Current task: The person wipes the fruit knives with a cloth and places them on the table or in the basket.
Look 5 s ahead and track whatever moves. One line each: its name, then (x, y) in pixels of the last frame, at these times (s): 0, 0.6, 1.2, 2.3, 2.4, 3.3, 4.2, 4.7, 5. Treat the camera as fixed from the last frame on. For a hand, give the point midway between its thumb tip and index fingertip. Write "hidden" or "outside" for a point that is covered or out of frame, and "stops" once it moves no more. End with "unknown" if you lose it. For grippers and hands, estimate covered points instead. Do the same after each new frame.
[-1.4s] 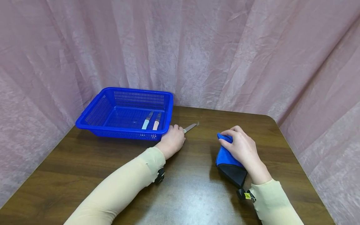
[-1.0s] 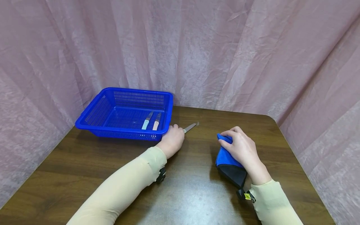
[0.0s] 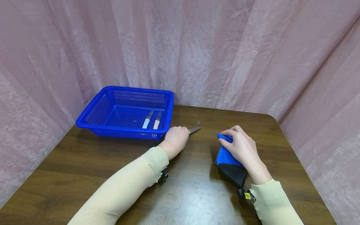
green-handled fruit knife: (190, 131) (190, 135) (181, 138) (174, 138) stops
blue and black cloth: (228, 160) (223, 159) (214, 158) (202, 158) (201, 158) (196, 161) (199, 159) (203, 157) (205, 156)
left hand: (182, 134) (183, 139) (173, 142) (165, 142) stops
right hand: (218, 136) (213, 134) (204, 133) (189, 133) (188, 133) (182, 137) (186, 134) (190, 132) (192, 130)

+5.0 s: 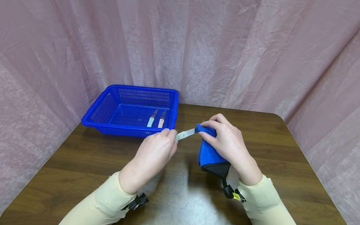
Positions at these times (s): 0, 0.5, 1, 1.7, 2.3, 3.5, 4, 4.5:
blue and black cloth: (212, 155) (214, 154) (216, 152) (208, 158) (204, 161) (207, 159) (210, 157) (214, 154)
right hand: (198, 128) (202, 127) (205, 126) (195, 132) (190, 135) (193, 133) (197, 130) (202, 127)

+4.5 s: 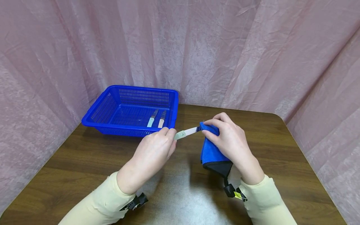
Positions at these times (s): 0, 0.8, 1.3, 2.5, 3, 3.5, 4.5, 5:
blue and black cloth: (214, 154) (215, 153) (216, 152) (215, 153) (215, 153) (214, 154) (210, 157) (206, 160)

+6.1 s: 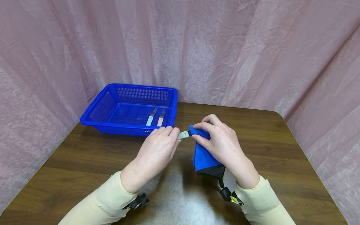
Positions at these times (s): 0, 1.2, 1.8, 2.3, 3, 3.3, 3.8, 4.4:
blue and black cloth: (206, 157) (212, 153) (216, 150) (217, 149) (204, 158) (205, 158) (205, 158) (208, 156)
right hand: (191, 132) (200, 126) (206, 124) (206, 123) (190, 132) (190, 132) (190, 132) (194, 130)

